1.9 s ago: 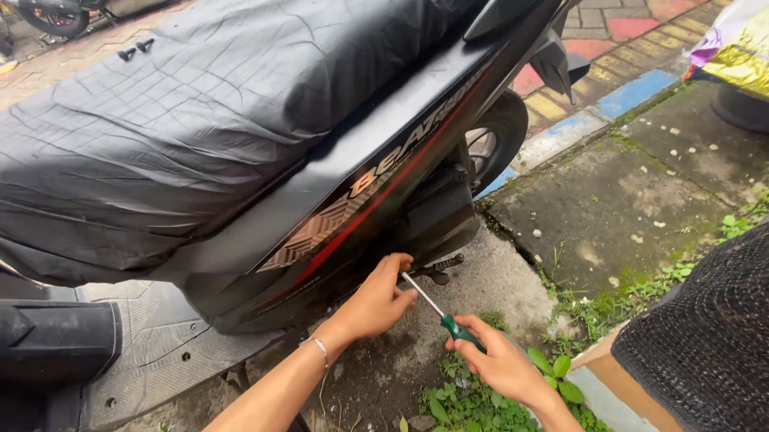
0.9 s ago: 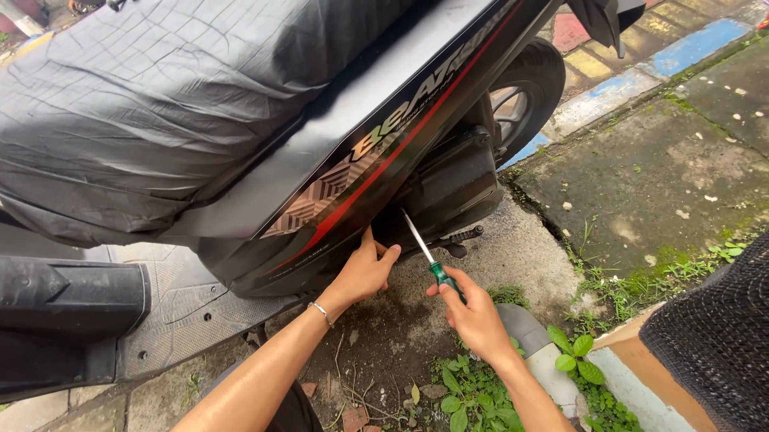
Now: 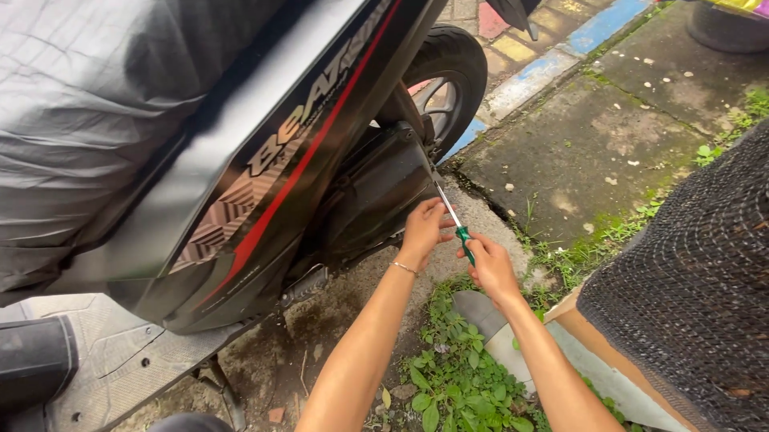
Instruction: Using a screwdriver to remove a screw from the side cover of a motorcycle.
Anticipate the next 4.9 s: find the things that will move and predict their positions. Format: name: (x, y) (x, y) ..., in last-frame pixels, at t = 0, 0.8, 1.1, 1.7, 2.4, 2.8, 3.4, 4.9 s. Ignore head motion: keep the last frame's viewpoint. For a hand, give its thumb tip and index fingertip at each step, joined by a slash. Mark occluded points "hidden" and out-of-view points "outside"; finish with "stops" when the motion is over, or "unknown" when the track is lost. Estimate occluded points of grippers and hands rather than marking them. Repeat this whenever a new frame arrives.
green-handled screwdriver: (459, 228) (455, 214) (455, 216) (459, 214) (459, 212) (455, 220) (456, 217) (460, 213)
left hand: (441, 205)/(440, 201) (447, 198)/(440, 191) (448, 200)/(443, 193) (449, 198)/(446, 191) (451, 189)/(452, 193) (450, 192)/(459, 198) (443, 187)/(449, 188) (446, 182)/(451, 181)
right hand: (470, 243)/(467, 236) (468, 227)/(464, 221) (468, 229)/(462, 223) (465, 230)/(466, 222) (468, 217)/(459, 218) (466, 219)/(451, 231) (463, 215)/(461, 232) (466, 212)/(457, 226)

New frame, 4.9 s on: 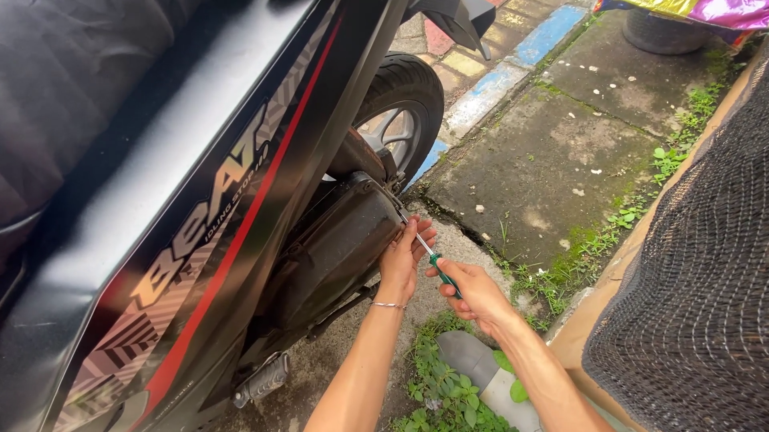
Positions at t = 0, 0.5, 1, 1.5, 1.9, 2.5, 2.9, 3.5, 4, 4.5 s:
right hand: (439, 260)/(432, 275) (436, 262)/(433, 277) (442, 255)/(432, 271) (438, 255)/(431, 273) (434, 258)/(431, 278) (445, 256)/(431, 274) (451, 262)/(439, 275) (448, 258)/(442, 279) (447, 261)/(445, 282) (456, 254)/(436, 269)

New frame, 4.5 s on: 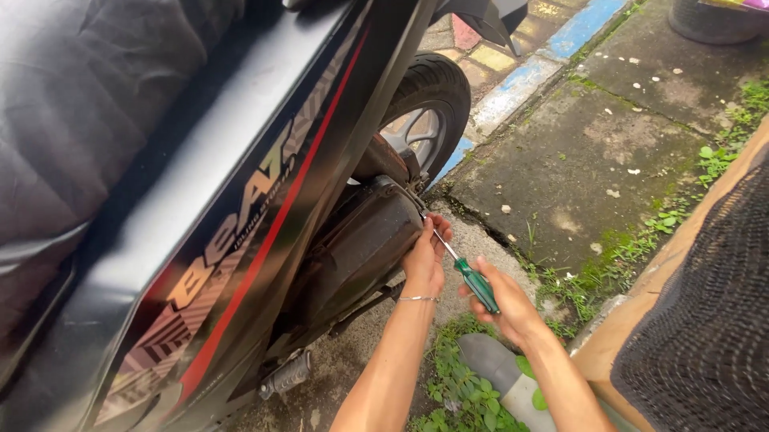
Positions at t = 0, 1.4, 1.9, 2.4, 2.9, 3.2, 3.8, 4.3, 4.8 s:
left hand: (430, 219)/(435, 216) (439, 225)/(445, 225) (439, 225)/(445, 225) (445, 228)/(447, 231) (447, 231)/(451, 233) (446, 232)/(449, 235) (450, 234)/(451, 240) (451, 236)/(449, 240) (454, 238)/(455, 247)
right hand: (480, 258)/(459, 272) (483, 268)/(466, 273) (479, 275)/(458, 284) (477, 275)/(465, 284) (483, 273)/(470, 275) (483, 281)/(467, 284) (481, 281)/(468, 284) (491, 278)/(468, 279) (482, 284)/(470, 282)

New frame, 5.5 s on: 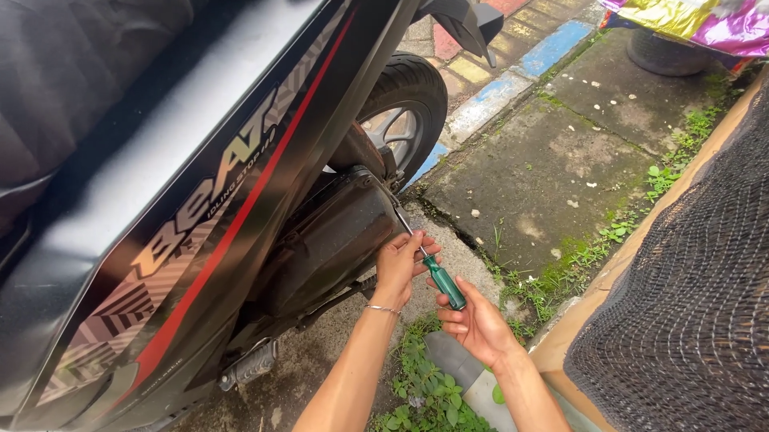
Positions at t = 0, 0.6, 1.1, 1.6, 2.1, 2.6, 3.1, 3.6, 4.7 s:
right hand: (457, 279)/(431, 279) (452, 283)/(448, 268) (461, 269)/(434, 272) (445, 276)/(441, 265) (460, 262)/(430, 277) (440, 259)/(428, 282) (431, 272)/(428, 270) (448, 262)/(436, 276) (456, 264)/(436, 279)

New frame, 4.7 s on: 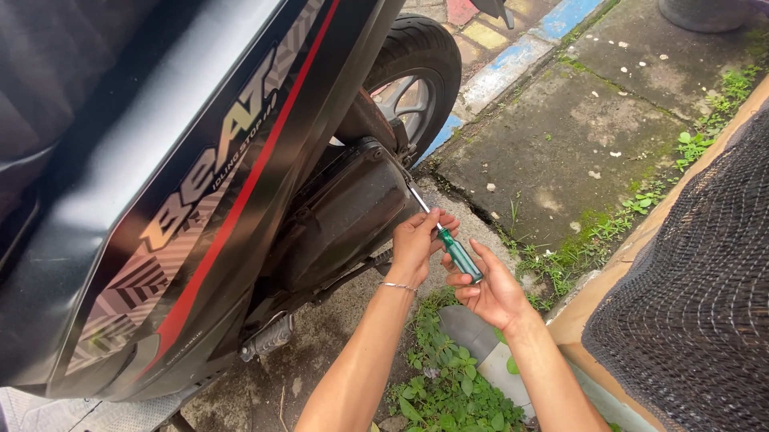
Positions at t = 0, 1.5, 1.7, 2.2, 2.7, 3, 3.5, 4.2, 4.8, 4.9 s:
right hand: (469, 239)/(449, 254) (467, 245)/(457, 253) (462, 244)/(451, 253) (449, 258)/(452, 244) (469, 250)/(447, 257) (468, 248)/(456, 262) (458, 263)/(460, 253) (466, 255)/(455, 259) stops

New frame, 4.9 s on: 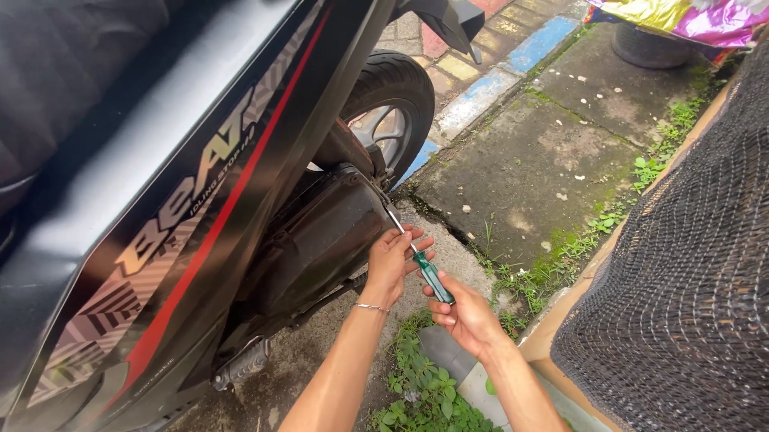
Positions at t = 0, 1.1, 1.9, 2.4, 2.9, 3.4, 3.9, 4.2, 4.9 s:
right hand: (441, 272)/(428, 279) (444, 271)/(436, 263) (440, 280)/(434, 270) (451, 273)/(432, 272) (447, 275)/(440, 285) (447, 278)/(440, 268) (450, 275)/(440, 264) (455, 273)/(436, 281) (445, 281)/(441, 265)

